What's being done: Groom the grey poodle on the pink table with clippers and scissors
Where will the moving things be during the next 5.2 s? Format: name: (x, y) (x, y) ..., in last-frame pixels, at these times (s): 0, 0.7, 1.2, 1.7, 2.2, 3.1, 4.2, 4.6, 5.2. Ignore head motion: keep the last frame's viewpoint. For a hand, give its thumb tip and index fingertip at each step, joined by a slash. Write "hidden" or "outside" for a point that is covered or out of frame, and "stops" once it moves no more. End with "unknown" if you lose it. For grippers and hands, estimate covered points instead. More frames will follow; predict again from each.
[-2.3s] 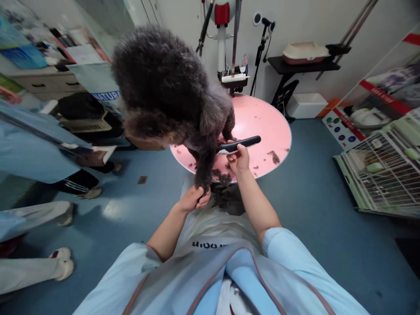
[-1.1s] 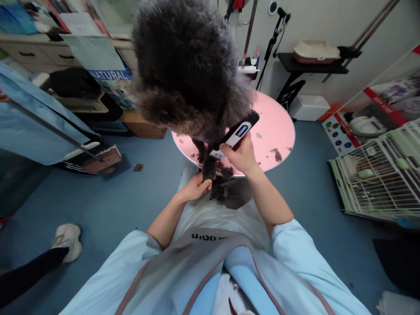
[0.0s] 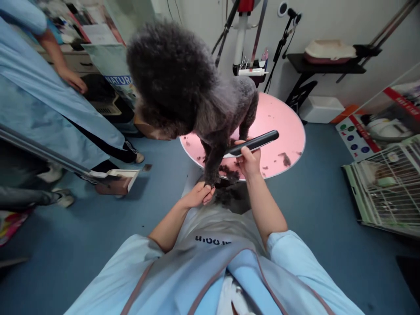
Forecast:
black and white electric clippers: (253, 144) (276, 120) (260, 110) (247, 108) (242, 90) (256, 125) (236, 154) (224, 164) (229, 166)
grey poodle: (200, 101) (201, 100) (200, 101) (193, 102) (190, 100) (195, 100) (198, 104) (196, 101) (198, 101)
left hand: (211, 186)/(209, 196) (205, 193)/(204, 203) (203, 194)/(202, 203) (202, 193)/(202, 202) (198, 192)/(200, 200) (196, 197)/(196, 206) (196, 206)/(193, 216) (194, 206)/(192, 216) (194, 204)/(195, 214)
right hand: (241, 149)/(246, 142) (254, 123)/(258, 117) (234, 120)/(243, 110) (225, 115)/(231, 106) (215, 110)/(224, 103) (231, 136)/(237, 125) (234, 154)/(234, 151) (222, 164)/(220, 164) (220, 169)/(220, 166)

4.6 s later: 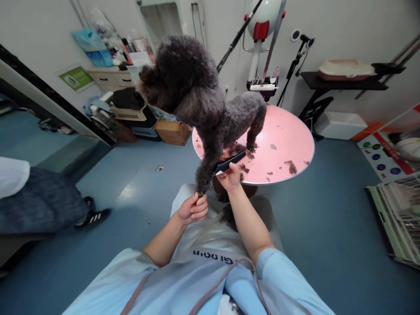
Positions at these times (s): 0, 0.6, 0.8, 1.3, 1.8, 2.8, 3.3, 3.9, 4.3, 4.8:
black and white electric clippers: (229, 163) (232, 163) (228, 158) (206, 151) (199, 150) (218, 152) (222, 160) (264, 100) (268, 95) (263, 89)
grey poodle: (209, 107) (210, 106) (204, 103) (209, 99) (210, 102) (213, 105) (214, 111) (214, 115) (213, 122) (208, 119)
left hand: (199, 193)/(196, 205) (198, 189)/(199, 202) (198, 186)/(198, 198) (203, 186)/(201, 194) (209, 187)/(204, 193) (206, 184)/(205, 197) (205, 181)/(204, 192) (200, 183)/(195, 195) (198, 184)/(191, 196) (196, 184)/(189, 196)
right hand: (227, 162)/(225, 162) (224, 165)/(225, 164) (218, 163)/(223, 158) (200, 157)/(207, 151) (195, 155)/(203, 148) (209, 160)/(217, 152) (217, 163)/(222, 152) (246, 109)/(252, 103) (246, 108)/(250, 100) (240, 103)/(237, 101)

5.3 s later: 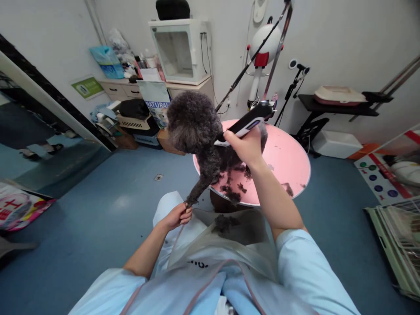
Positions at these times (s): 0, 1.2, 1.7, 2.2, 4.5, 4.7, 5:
black and white electric clippers: (246, 123) (228, 153) (220, 155) (208, 166) (233, 175) (224, 183) (226, 179)
grey poodle: (209, 140) (214, 134) (213, 132) (220, 133) (219, 143) (217, 142) (216, 140)
left hand: (191, 204)/(184, 215) (188, 201)/(182, 210) (186, 205)/(181, 214) (186, 206)/(182, 215) (194, 213)/(185, 224) stops
right hand: (228, 134)/(231, 131) (213, 159)/(216, 156) (202, 162)/(215, 156) (192, 178)/(205, 167) (232, 169)/(229, 173) (222, 180)/(219, 178) (224, 177)/(221, 177)

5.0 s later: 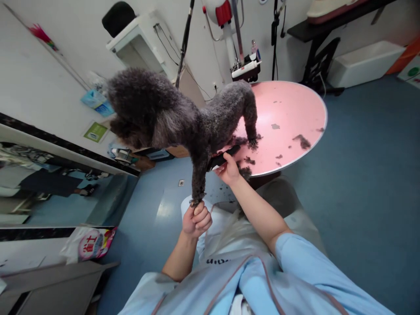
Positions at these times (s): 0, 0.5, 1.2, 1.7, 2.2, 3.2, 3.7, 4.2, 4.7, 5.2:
black and white electric clippers: (223, 157) (259, 124) (228, 127) (223, 195) (219, 197) outside outside (241, 68) (255, 46) outside
grey poodle: (192, 121) (195, 122) (195, 123) (201, 123) (205, 121) outside outside outside hidden hidden
left hand: (196, 203)/(196, 215) (194, 205)/(193, 218) (191, 199)/(191, 212) (214, 195)/(213, 204) unknown
right hand: (219, 156)/(218, 157) (236, 128)/(242, 121) (215, 136)/(220, 127) (215, 194)/(219, 190) (214, 202)/(223, 198) (205, 39)/(215, 15) (197, 39)/(195, 9) (214, 86)/(219, 63) (208, 72)/(218, 46) (178, 60)/(196, 23)

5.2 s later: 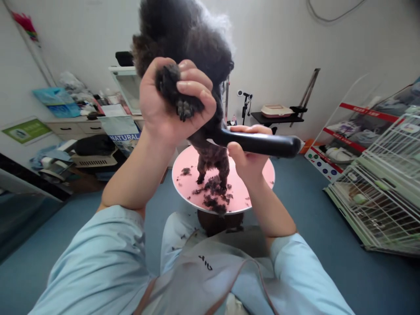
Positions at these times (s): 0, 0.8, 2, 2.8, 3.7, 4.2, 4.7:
black and white electric clippers: (259, 144) (227, 172) (218, 173) (245, 129) (233, 147) (235, 142) (239, 160)
grey poodle: (200, 88) (199, 82) (191, 88) (196, 93) (193, 96) stops
left hand: (176, 58)/(177, 70) (180, 65)/(179, 72) (156, 80)/(156, 89) (143, 89)/(145, 98) unknown
right hand: (223, 147)/(233, 136) (215, 173)/(225, 162) (209, 173)/(217, 163) (224, 135)/(234, 125) (225, 151)/(228, 145) (225, 147)/(228, 147) (228, 160)/(233, 156)

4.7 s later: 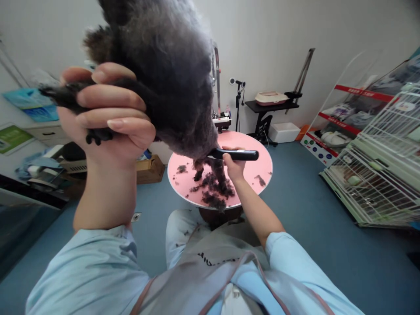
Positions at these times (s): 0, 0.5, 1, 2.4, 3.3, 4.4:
black and white electric clippers: (234, 155) (223, 167) (246, 137) (226, 130) (229, 138) (231, 156)
grey poodle: (172, 88) (178, 86) (172, 89) (168, 88) (162, 90) (168, 106)
left hand: (72, 70)/(91, 76) (67, 48)/(87, 57) (78, 67)/(88, 88) (50, 81)/(63, 93) (39, 74)/(59, 89) (87, 123)/(101, 132)
right hand: (223, 155)/(228, 151) (213, 165)/(223, 160) (228, 138)/(235, 130) (218, 138)/(218, 130) (213, 144)/(221, 134) (219, 156)/(221, 153)

